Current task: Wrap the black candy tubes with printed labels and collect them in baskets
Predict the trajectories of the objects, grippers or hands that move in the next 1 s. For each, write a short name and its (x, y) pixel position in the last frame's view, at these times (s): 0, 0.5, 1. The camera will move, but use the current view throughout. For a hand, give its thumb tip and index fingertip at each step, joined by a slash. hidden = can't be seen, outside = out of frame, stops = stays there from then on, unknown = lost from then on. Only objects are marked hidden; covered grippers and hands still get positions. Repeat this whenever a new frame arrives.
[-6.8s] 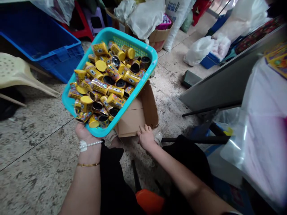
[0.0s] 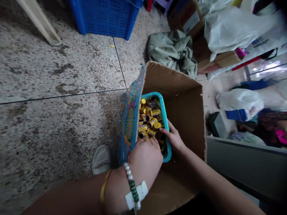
teal plastic basket: (153, 125) (146, 119) (162, 127)
green plastic basket: hidden (157, 116) (180, 133)
pile of yellow wrapped candy tubes: (149, 122) (138, 133) (138, 133)
left hand: (152, 149)/(154, 142) (146, 180)/(130, 153) (142, 152)/(136, 131)
right hand: (161, 128)/(163, 118) (159, 138)/(168, 121) (168, 149)/(183, 134)

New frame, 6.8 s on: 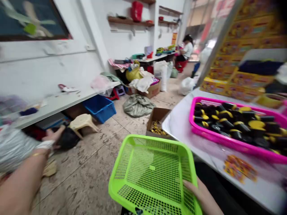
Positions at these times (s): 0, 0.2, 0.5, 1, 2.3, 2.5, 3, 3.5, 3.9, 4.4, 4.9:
green plastic basket: (153, 174) (146, 173) (147, 168) (180, 182) (185, 178) (177, 174) (180, 167) stops
pink basket of black tubes: (240, 127) (240, 127) (240, 127) (240, 127) (236, 120) (232, 120) (239, 122) stops
orange printed label: (234, 172) (234, 172) (234, 172) (234, 172) (234, 172) (234, 172) (234, 172) (234, 172) (187, 173) (184, 186) (190, 179)
right hand: (184, 180)/(178, 168) (176, 177)/(172, 165) (177, 166)/(173, 157) outside/(226, 203) outside (278, 145)/(286, 142) (278, 150)/(281, 148) (259, 178)/(255, 175) (201, 178)/(204, 166) (189, 174)/(190, 183) (199, 168)/(198, 182)

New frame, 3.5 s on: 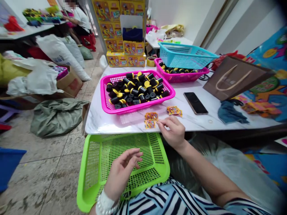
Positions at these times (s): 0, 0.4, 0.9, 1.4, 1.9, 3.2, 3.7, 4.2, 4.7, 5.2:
orange printed label: (150, 124) (132, 156) (135, 167) (136, 156) (132, 153) (126, 151) (126, 143) (131, 144) stops
black candy tube with yellow cap: hidden hidden hidden hidden hidden hidden (135, 143) (133, 143) (132, 148) hidden
left hand: (137, 156)/(140, 150) (132, 155)/(133, 157) (131, 155)/(127, 167) (119, 164)/(126, 166) (125, 161)/(127, 159) (119, 153)/(122, 152) (118, 148)/(120, 148) (123, 148)/(124, 149) (122, 147)/(124, 147) (125, 148)/(126, 149)
right hand: (158, 124)/(156, 124) (135, 158)/(133, 145) (128, 163)/(133, 167) (132, 149)/(137, 159) (132, 152)/(134, 158) (133, 88)/(139, 86) (138, 144)/(140, 133) (134, 147)/(135, 139) (135, 151)/(133, 143) unknown

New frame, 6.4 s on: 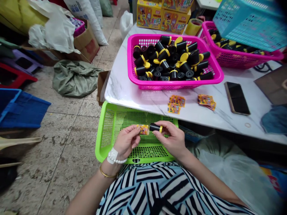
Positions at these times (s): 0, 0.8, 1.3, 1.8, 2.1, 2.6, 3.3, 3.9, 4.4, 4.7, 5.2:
orange printed label: (143, 130) (145, 129) (144, 131) (150, 134) (151, 134) (150, 137) (151, 137) (148, 133) (153, 141) (149, 138) (148, 146)
black candy tube with yellow cap: (156, 128) (153, 131) (154, 133) (152, 134) (154, 135) (151, 137) (152, 138) (150, 134) (154, 141) (151, 138) (149, 146)
left hand: (142, 128)/(142, 131) (145, 127)/(142, 127) (148, 137)/(145, 124) (160, 140)/(157, 132) (156, 135)/(155, 131) (159, 138)/(159, 135) (156, 133)/(157, 136) (152, 131)/(150, 132) (158, 146)/(160, 137) (154, 141)/(152, 135) (153, 139)/(151, 146)
right hand: (157, 132)/(157, 125) (156, 136)/(155, 129) (155, 140)/(157, 129) (157, 142)/(156, 129) (160, 142)/(159, 132) (161, 136)/(158, 139) (159, 142)/(159, 139) (154, 142)/(156, 131) (162, 136)/(158, 138) (156, 145)/(156, 134) (154, 152)/(152, 139)

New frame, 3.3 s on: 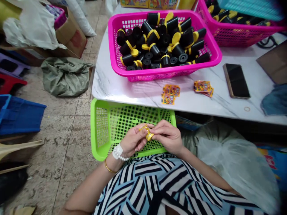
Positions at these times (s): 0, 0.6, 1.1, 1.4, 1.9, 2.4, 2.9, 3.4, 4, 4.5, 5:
orange printed label: (145, 131) (143, 128) (148, 136) (144, 133) (144, 141) (142, 143) (142, 138) (142, 128) (144, 138) stops
black candy tube with yellow cap: (147, 133) (145, 128) (149, 136) (146, 133) (145, 141) (143, 145) (143, 140) (141, 128) (144, 138) stops
orange printed label: hidden hidden (168, 99) (168, 99) (168, 99) (168, 99) (168, 99) (168, 99) (165, 97) (148, 118) (145, 102)
orange printed label: hidden hidden hidden hidden hidden hidden hidden hidden hidden (155, 121) (161, 111)
left hand: (148, 128)/(151, 131) (145, 126)/(144, 127) (152, 141)/(154, 131) (147, 136)/(146, 130) (147, 134)/(146, 140) (145, 134)/(146, 140) (145, 137)/(144, 143) (146, 131)/(138, 121) (156, 123)/(153, 121) (148, 120)/(147, 124) (142, 105)/(143, 115)
right hand: (152, 137)/(151, 134) (148, 136)/(149, 126) (155, 130)/(152, 132) (151, 140)/(149, 129) (149, 147)/(146, 134) (148, 146)/(147, 143) (149, 146)/(146, 138) (164, 120)/(162, 113) (167, 99)/(165, 98) (152, 123)/(152, 115) (160, 105)/(161, 105)

